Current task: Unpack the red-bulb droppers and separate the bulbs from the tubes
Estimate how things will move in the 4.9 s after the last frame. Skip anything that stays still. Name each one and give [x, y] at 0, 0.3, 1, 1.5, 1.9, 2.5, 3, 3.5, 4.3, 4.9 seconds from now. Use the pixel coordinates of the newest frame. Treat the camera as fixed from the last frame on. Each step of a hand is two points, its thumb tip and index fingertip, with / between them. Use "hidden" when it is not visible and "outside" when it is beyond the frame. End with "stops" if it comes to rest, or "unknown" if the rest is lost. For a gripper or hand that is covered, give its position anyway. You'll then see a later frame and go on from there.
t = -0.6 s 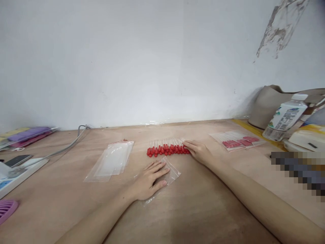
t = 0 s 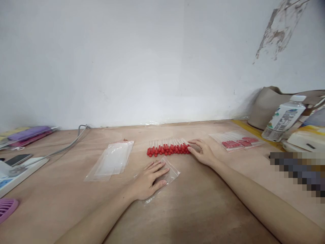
clear zip bag: [160, 178] [160, 179] [159, 180] [152, 182] [112, 162] [109, 165] stops
clear zip bag: [226, 141] [226, 141] [226, 141] [225, 140] [227, 139] [162, 177] [166, 178] [167, 178] [165, 181] [163, 181]
left hand: [166, 183]/[170, 168] [166, 183]/[169, 168] [161, 174]/[166, 167] [149, 167]/[144, 170] [109, 157]/[102, 151] [146, 162]/[146, 158] [165, 186]/[171, 171] [176, 189]/[180, 168] [177, 179]/[178, 180] [166, 168]/[173, 167]
right hand: [189, 148]/[187, 143] [187, 148]/[185, 146] [174, 180]/[167, 174] [216, 139]/[217, 138] [226, 137]/[225, 139] [172, 180]/[172, 181] [186, 169]/[184, 170] [186, 175]/[182, 176] [184, 179]/[181, 184] [183, 177]/[181, 180]

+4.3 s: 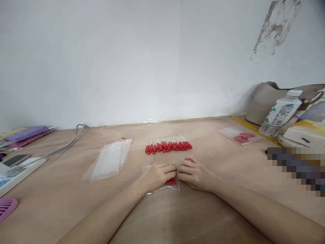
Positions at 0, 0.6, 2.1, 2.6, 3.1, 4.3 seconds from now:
red-bulb droppers: hidden hidden [173, 167] [187, 163] [201, 128] [191, 142]
left hand: [175, 176]/[176, 176] [164, 165]/[170, 164] [163, 178]/[165, 165] stops
right hand: [182, 175]/[178, 180] [180, 173]/[179, 176] [178, 168]/[178, 162] [190, 164]/[189, 160] [206, 131]/[204, 127] [189, 154]/[189, 155]

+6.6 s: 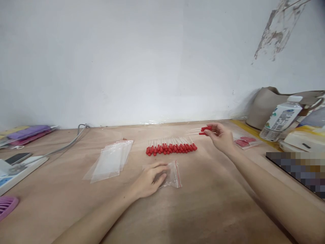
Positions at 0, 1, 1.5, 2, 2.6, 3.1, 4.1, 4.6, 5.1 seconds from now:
clear zip bag: [165, 175] [164, 176] [163, 177] [164, 177] [163, 177] [163, 178] [158, 180] [150, 178] [131, 171]
clear zip bag: [240, 140] [240, 140] [240, 140] [240, 140] [240, 140] [240, 140] [234, 138] [218, 141] [186, 143]
bunch of red-bulb droppers: [202, 131] [195, 144] stops
right hand: [205, 130]/[206, 126] [194, 151]/[191, 142] [194, 151]/[194, 142] [198, 150]/[195, 144] [197, 152]/[196, 141] [181, 190]/[171, 178] [237, 143]/[237, 144] [221, 142]/[221, 143] [196, 145]/[195, 149]

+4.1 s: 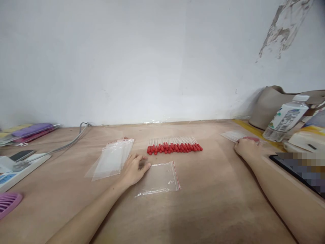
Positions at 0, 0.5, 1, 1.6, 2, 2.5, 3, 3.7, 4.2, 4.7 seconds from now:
clear zip bag: [158, 179] [151, 177] [132, 170] [109, 160] stops
clear zip bag: [237, 138] [220, 140] [187, 142] [169, 179] [168, 177] [166, 176] [166, 177] [164, 176] [167, 176] [166, 172]
left hand: [150, 164]/[148, 161] [140, 162]/[142, 164] unknown
right hand: [239, 143]/[239, 144] [223, 141]/[223, 143] [197, 145]/[197, 148] [180, 174]/[180, 173] [186, 171]/[186, 174] [186, 179]/[188, 182] [185, 178]/[182, 182] [184, 178]/[184, 179] [179, 174]/[178, 175] [172, 175]/[173, 167]

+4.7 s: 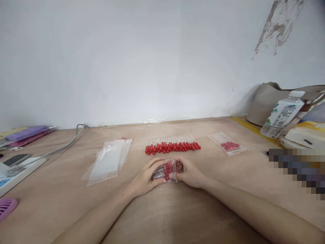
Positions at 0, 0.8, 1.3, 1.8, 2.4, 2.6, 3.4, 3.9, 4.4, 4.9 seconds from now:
bunch of red-bulb droppers: hidden [170, 169] [178, 170] [204, 135] [192, 142] [192, 142] [193, 142] [195, 142] stops
right hand: [171, 175]/[172, 166] [176, 173]/[176, 171] [181, 178]/[180, 171] [209, 135]/[207, 133] [192, 142]/[185, 140] unknown

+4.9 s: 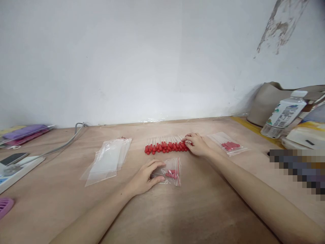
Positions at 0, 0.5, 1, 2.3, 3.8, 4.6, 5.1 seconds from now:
clear zip bag: [165, 172] [165, 173] [164, 173] [164, 175] [159, 179] [111, 155] [103, 162]
clear zip bag: [227, 143] [227, 143] [227, 143] [227, 143] [224, 141] [183, 147] [164, 179]
red-bulb droppers: [167, 174] [167, 174] [167, 174] [192, 132] [197, 143] stops
left hand: [164, 177]/[167, 166] [164, 177]/[167, 165] [165, 183]/[168, 165] [165, 198]/[174, 180] [153, 165]/[152, 164] [107, 157]/[109, 155] [157, 169]/[159, 166]
right hand: [188, 142]/[182, 142] [197, 139]/[191, 136] [176, 179]/[175, 174] [199, 135]/[193, 131] [214, 144]/[221, 142] [193, 159]/[190, 160] [181, 163]/[181, 165]

